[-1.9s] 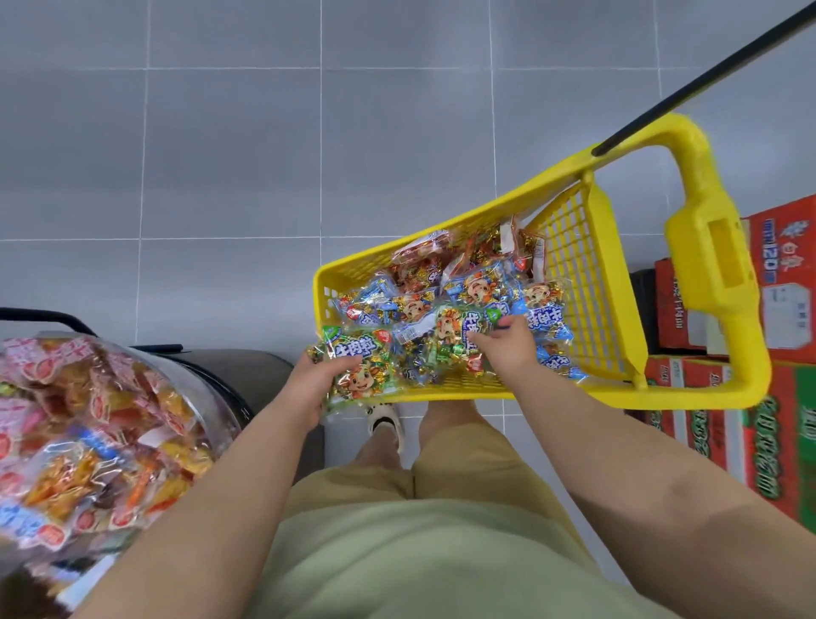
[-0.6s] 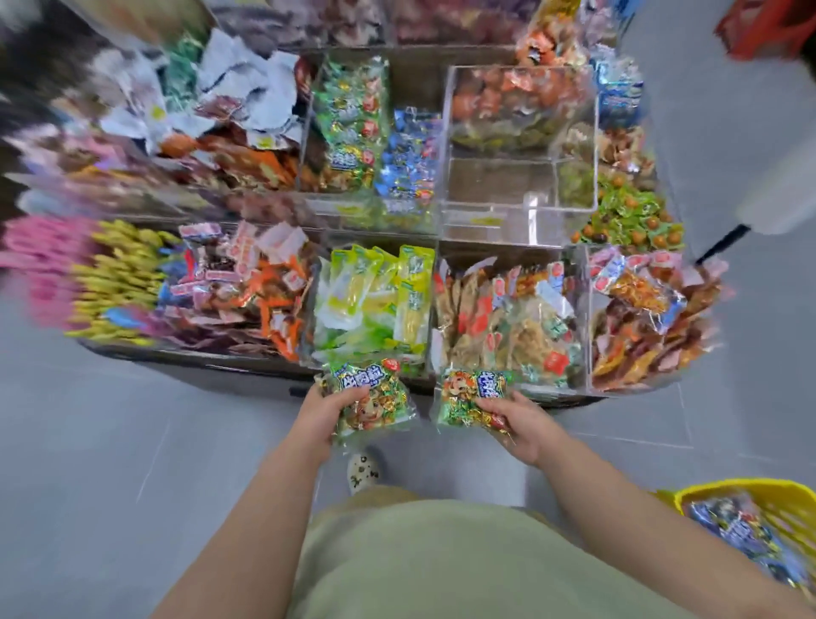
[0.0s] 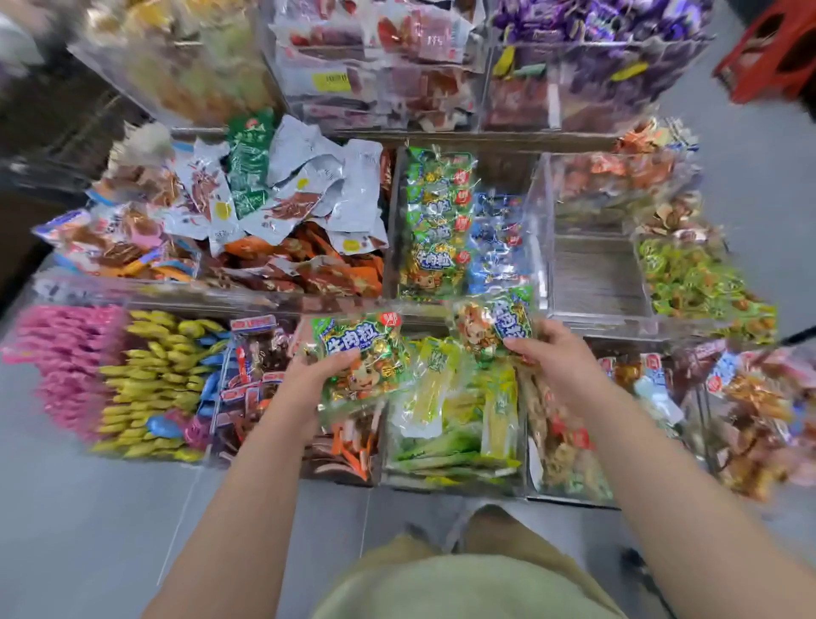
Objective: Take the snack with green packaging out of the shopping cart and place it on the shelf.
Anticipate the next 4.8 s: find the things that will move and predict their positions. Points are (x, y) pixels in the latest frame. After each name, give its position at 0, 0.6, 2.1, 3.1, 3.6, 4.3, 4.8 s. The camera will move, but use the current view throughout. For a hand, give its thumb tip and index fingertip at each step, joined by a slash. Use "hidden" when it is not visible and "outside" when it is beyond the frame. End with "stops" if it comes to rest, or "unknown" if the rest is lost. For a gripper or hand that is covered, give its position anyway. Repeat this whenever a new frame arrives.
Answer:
green snack packet: (492, 322) (438, 273) hidden hidden hidden hidden hidden
green snack packet: (358, 357) (353, 277) (464, 240) hidden hidden hidden hidden
green snack packet: hidden hidden (347, 251) (398, 244) (445, 263) (419, 271) (419, 271)
left hand: (361, 356)/(336, 346) (353, 261)/(326, 262) (327, 199)/(315, 224) (381, 250)/(367, 231) (434, 283)/(403, 224) (434, 300)/(434, 227) (462, 290)/(451, 233)
right hand: (502, 344)/(508, 329) (434, 277)/(478, 225) (471, 232)/(505, 213) (424, 291)/(459, 225) (442, 281)/(469, 245) (477, 234)/(476, 233) (461, 233)/(457, 238)

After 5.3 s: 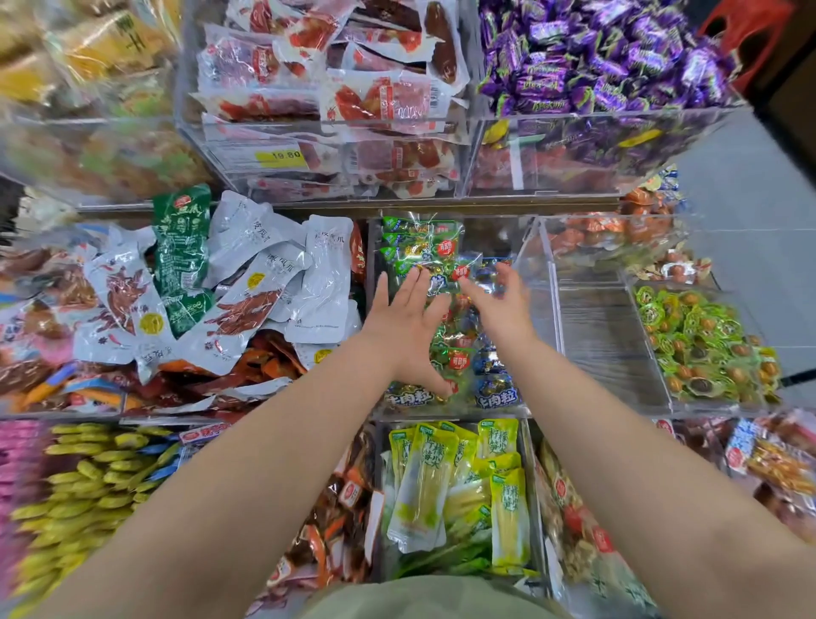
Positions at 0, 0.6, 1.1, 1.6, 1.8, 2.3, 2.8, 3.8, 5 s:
left hand: (452, 388)/(445, 290) (443, 385)/(418, 285) (441, 393)/(415, 299) (434, 381)/(423, 290) (433, 383)/(432, 283) (441, 412)/(457, 291) (456, 392)/(434, 282) (465, 400)/(449, 294) (443, 392)/(444, 287)
right hand: (459, 277)/(482, 264) (458, 254)/(468, 231) (429, 267)/(432, 279) (461, 237)/(462, 238) (447, 241)/(438, 263) (487, 331)/(478, 328) (448, 326)/(442, 319) (476, 384)/(472, 345) (456, 276)/(446, 245)

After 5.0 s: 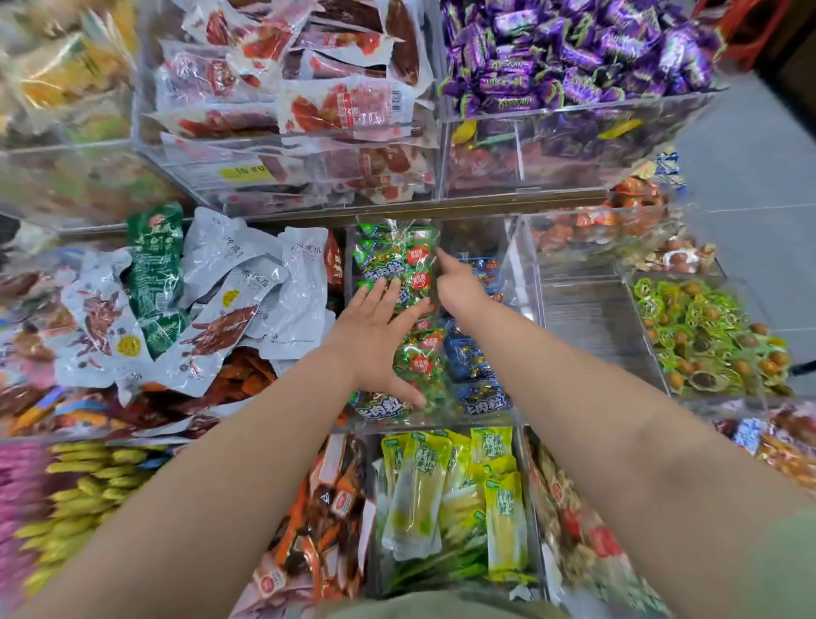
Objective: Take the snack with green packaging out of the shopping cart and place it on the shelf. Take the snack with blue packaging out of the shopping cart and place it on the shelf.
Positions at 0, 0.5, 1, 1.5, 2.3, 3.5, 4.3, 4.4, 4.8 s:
left hand: (425, 402)/(425, 293) (504, 384)/(507, 405) outside outside outside outside outside outside outside
right hand: (439, 280)/(428, 248) (532, 417)/(534, 405) outside outside outside outside outside outside outside

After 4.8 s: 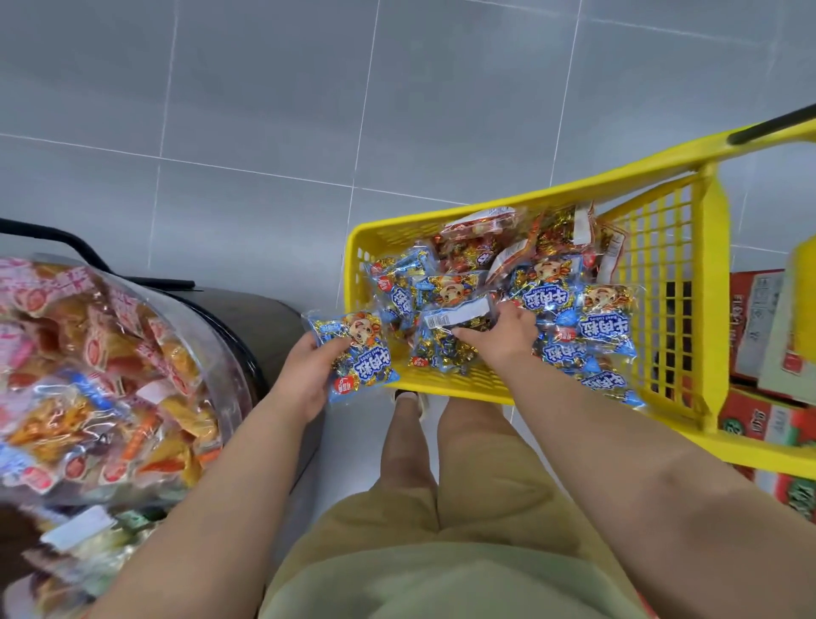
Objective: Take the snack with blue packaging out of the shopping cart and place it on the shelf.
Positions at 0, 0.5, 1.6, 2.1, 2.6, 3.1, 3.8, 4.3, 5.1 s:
blue snack packet: (455, 333) (442, 340) (418, 331) (224, 468) outside outside outside outside outside
blue snack packet: (544, 290) (544, 290) (538, 320) (348, 377) outside outside outside outside outside
left hand: (351, 341)/(353, 332) (429, 317)/(416, 307) (414, 315)/(404, 312) (185, 460)/(185, 446) outside outside unknown
right hand: (454, 327)/(489, 319) (450, 333)/(460, 328) (559, 328)/(565, 306) (395, 360)/(407, 363) outside outside outside outside outside

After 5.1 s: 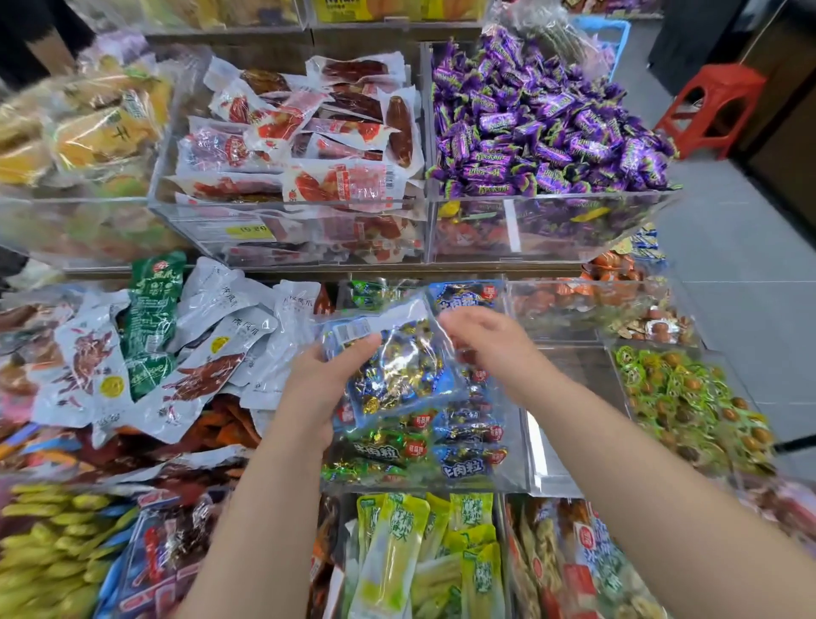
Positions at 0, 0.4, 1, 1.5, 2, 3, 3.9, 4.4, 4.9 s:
blue snack packet: hidden (368, 385) (349, 404) (369, 386) (360, 385) (398, 364) (510, 344) (458, 340) (451, 346)
blue snack packet: (393, 361) (470, 342) (449, 334) (448, 317) (458, 324) (457, 323) hidden hidden hidden
left hand: (383, 335)/(358, 333) (349, 335)/(299, 345) (328, 364)/(286, 368) (363, 344)/(336, 342) (350, 347)/(325, 344) (367, 341)/(380, 336) (456, 417)/(407, 321) (442, 388)/(394, 313) (440, 391)/(396, 314)
right hand: (436, 315)/(432, 321) (489, 349)/(500, 329) (466, 327)/(474, 309) (460, 315)/(470, 297) (476, 314)/(480, 295) (477, 335)/(466, 306) (513, 350)/(519, 336) (470, 325)/(450, 294) (448, 350)/(434, 290)

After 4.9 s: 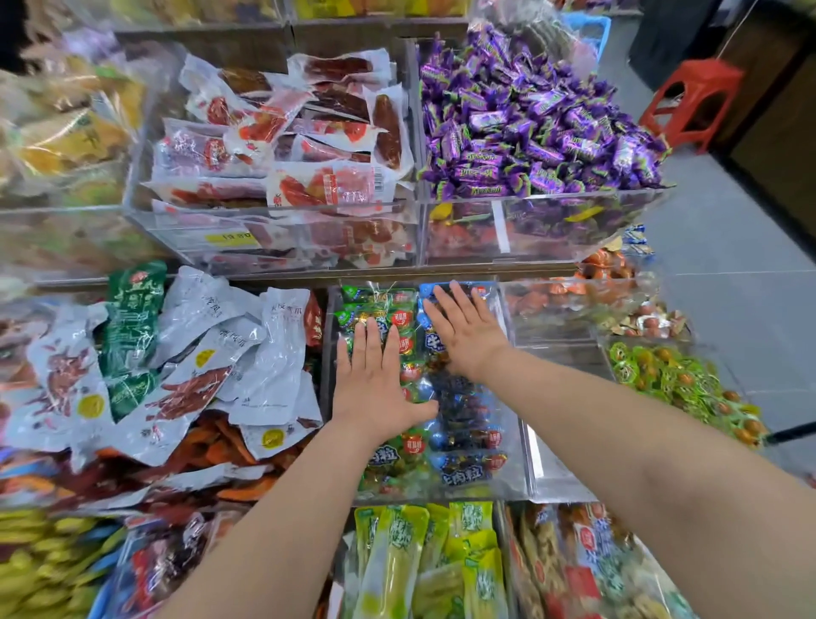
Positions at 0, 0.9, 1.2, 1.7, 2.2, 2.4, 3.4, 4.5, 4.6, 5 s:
left hand: (437, 398)/(389, 320) (461, 503)/(468, 516) outside outside outside outside outside outside outside outside
right hand: (444, 353)/(428, 293) (553, 483)/(541, 483) outside outside outside outside outside outside outside outside

